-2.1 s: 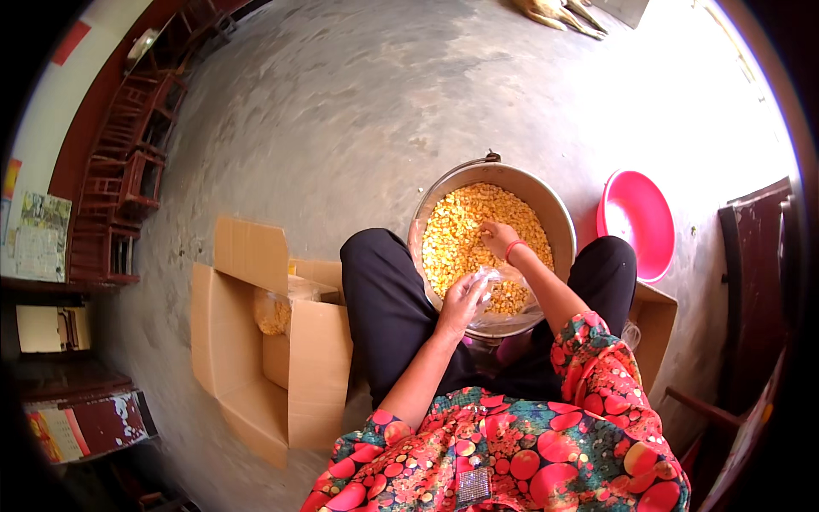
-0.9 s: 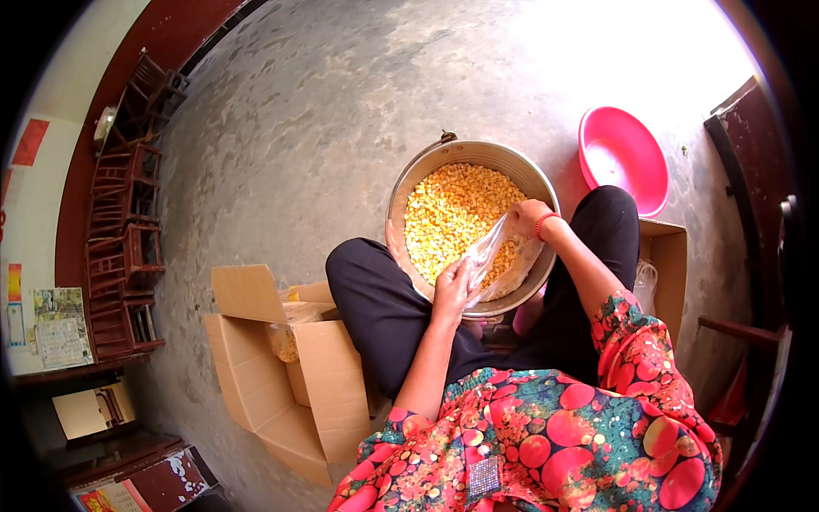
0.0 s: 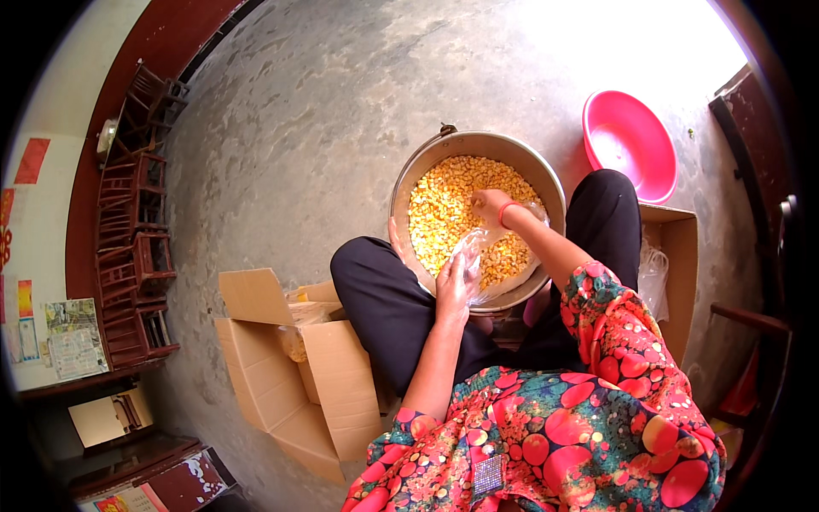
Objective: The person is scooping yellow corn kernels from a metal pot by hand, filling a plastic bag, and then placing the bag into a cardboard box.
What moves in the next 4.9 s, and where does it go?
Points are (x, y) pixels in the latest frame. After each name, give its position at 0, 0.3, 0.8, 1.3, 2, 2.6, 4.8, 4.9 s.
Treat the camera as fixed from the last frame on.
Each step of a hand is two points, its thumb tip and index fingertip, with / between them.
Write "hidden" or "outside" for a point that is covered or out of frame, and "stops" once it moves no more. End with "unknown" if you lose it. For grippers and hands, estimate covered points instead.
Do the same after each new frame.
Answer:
right hand: (471, 210)/(471, 201) (473, 173)/(469, 180) (473, 235)/(472, 239) (455, 240)/(454, 231) (477, 255)/(474, 258) (475, 228)/(475, 214) (482, 252)/(483, 253) (484, 254)/(485, 254)

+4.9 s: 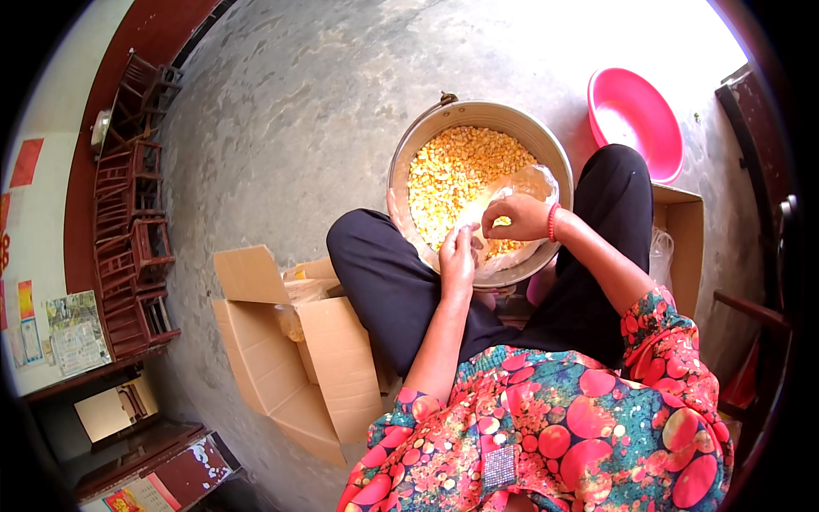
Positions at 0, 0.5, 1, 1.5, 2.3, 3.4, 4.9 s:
clear plastic bag of corn: (507, 230) (525, 212) (518, 223) (508, 226) (524, 210) (510, 227) (509, 230)
left hand: (464, 228)/(477, 227) (502, 249)/(502, 245) (496, 240)/(503, 243) (465, 227)/(479, 226) (497, 242)/(503, 249) (482, 231)/(496, 231) (480, 231)/(492, 232)
right hand: (488, 228)/(488, 227) (446, 247)/(440, 242) (445, 203)/(443, 212) (488, 233)/(487, 235) (442, 218)/(438, 218) (505, 161)/(506, 152) (474, 188)/(473, 198)

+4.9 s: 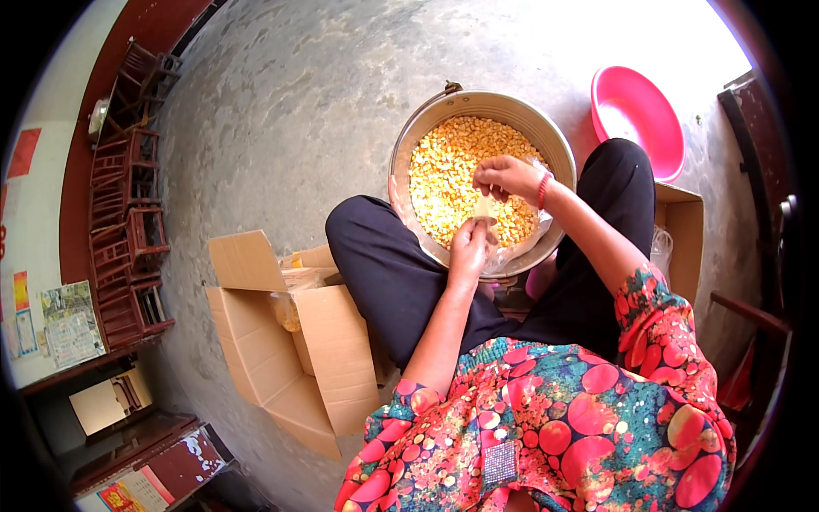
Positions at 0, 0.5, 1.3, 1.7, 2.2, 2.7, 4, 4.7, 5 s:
clear plastic bag of corn: (512, 221) (524, 204) (507, 223) (523, 201) (514, 219) (505, 220) (505, 221) (511, 218) (518, 201)
left hand: (483, 221)/(494, 222) (492, 226)/(502, 230) (462, 217)/(476, 215) (492, 229)/(498, 229) (489, 223)/(502, 228) (457, 217)/(472, 215) (465, 217)/(480, 217) (475, 218)/(491, 222) (477, 219)/(490, 226)
right hand: (478, 177)/(476, 188) (447, 211)/(440, 200) (484, 205)/(483, 207) (437, 217)/(430, 209) (441, 189)/(436, 195) (487, 221)/(486, 221) (461, 166)/(461, 181) (453, 179)/(450, 178) (448, 239)/(445, 233)

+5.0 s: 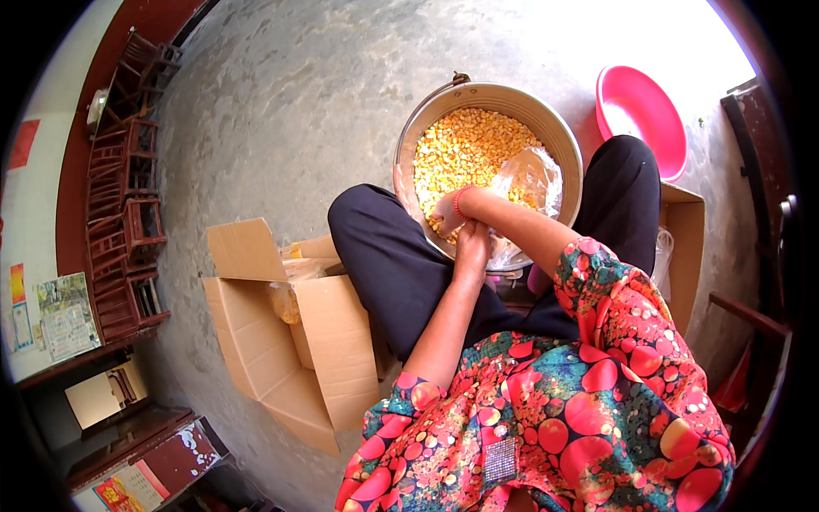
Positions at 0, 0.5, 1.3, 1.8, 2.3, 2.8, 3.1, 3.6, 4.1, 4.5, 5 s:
clear plastic bag of corn: (523, 195) (516, 211) (504, 212) (487, 210) (494, 217) (508, 193) (498, 174) (491, 178) (495, 186) (509, 176) (493, 175)
left hand: (482, 212)/(494, 219) (479, 212)/(495, 215) (461, 208)/(466, 203) (466, 209)/(464, 201) (437, 209)/(439, 197) (401, 169)/(394, 135) (454, 195)/(456, 191) (481, 215)/(486, 207) (475, 217)/(480, 209) (491, 210)/(491, 187) (487, 216)/(494, 208)
right hand: (451, 232)/(447, 226) (442, 167)/(442, 179) (527, 181)/(524, 172) (502, 228)/(505, 224) (565, 168)/(556, 164) (566, 121)/(545, 112) (539, 181)/(529, 180) (499, 231)/(494, 224) (478, 251)/(473, 230) (477, 219)/(474, 203) (482, 232)/(479, 220)

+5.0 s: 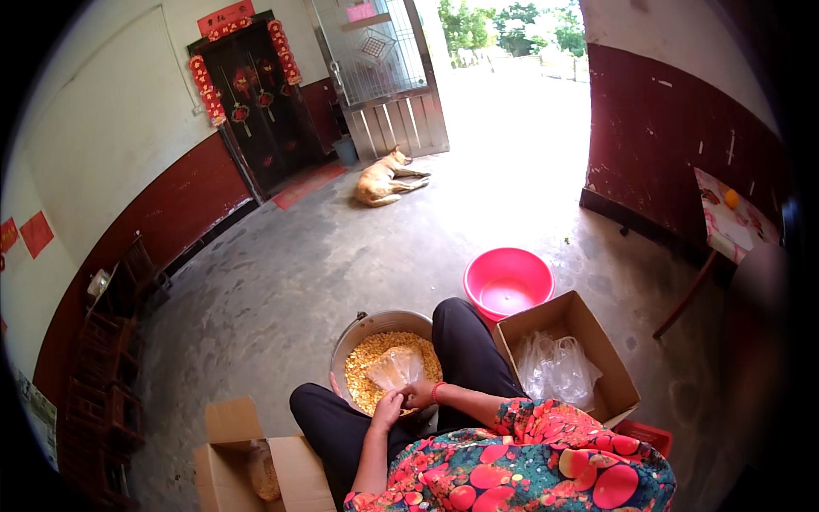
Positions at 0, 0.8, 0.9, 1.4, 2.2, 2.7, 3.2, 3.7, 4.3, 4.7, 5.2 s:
clear plastic bag of corn: (397, 369) (395, 370) (391, 375) (406, 397) (385, 392) (405, 395) (390, 401) (404, 403) (404, 397) (412, 400) (403, 406)
left hand: (401, 396)/(407, 391) (409, 379)/(395, 364) (417, 384)/(390, 363) (426, 381)/(398, 361) (433, 396)/(409, 367) (417, 393)/(407, 377) (380, 379)/(368, 374) (375, 379)/(391, 368) (372, 379)/(387, 371) (385, 378)/(400, 377) (368, 379)/(388, 384)
right hand: (401, 407)/(400, 403) (422, 370)/(417, 367) (415, 374)/(410, 372) (391, 394)/(382, 389) (367, 417)/(358, 410) (359, 439)/(350, 433) (370, 430)/(365, 427) (414, 346)/(410, 342) (415, 359)/(407, 368) (413, 378)/(408, 384) (408, 392)/(401, 387)

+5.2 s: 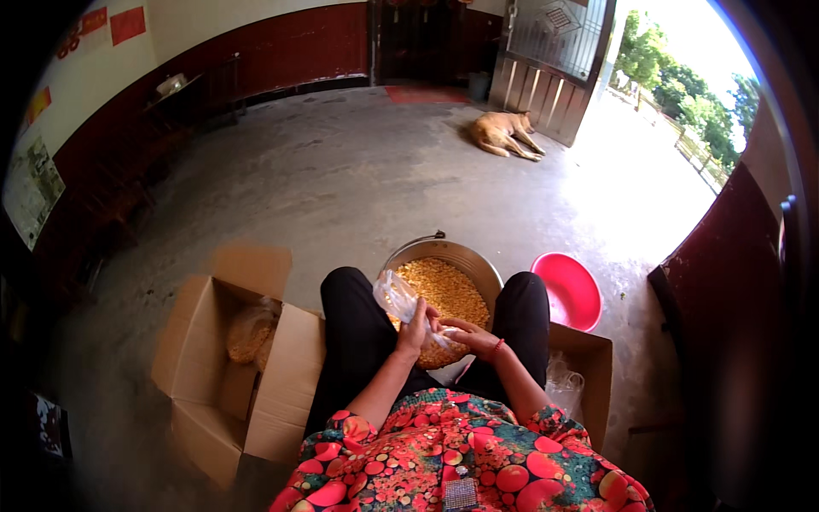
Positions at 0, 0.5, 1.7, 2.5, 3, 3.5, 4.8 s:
clear plastic bag of corn: (435, 344) (403, 326) (259, 364) hidden hidden hidden hidden
left hand: (422, 300)/(436, 315) (392, 268)/(404, 296) (275, 372)/(279, 373) (264, 349)/(269, 354) (377, 279)/(383, 281) (425, 346)/(423, 345) (433, 353)/(433, 351)
right hand: (451, 335)/(442, 325) (462, 319)/(452, 327) (450, 343)/(446, 342) (432, 346)/(427, 341) (431, 342)/(427, 338) (428, 342)/(424, 338) (449, 332)/(443, 327)

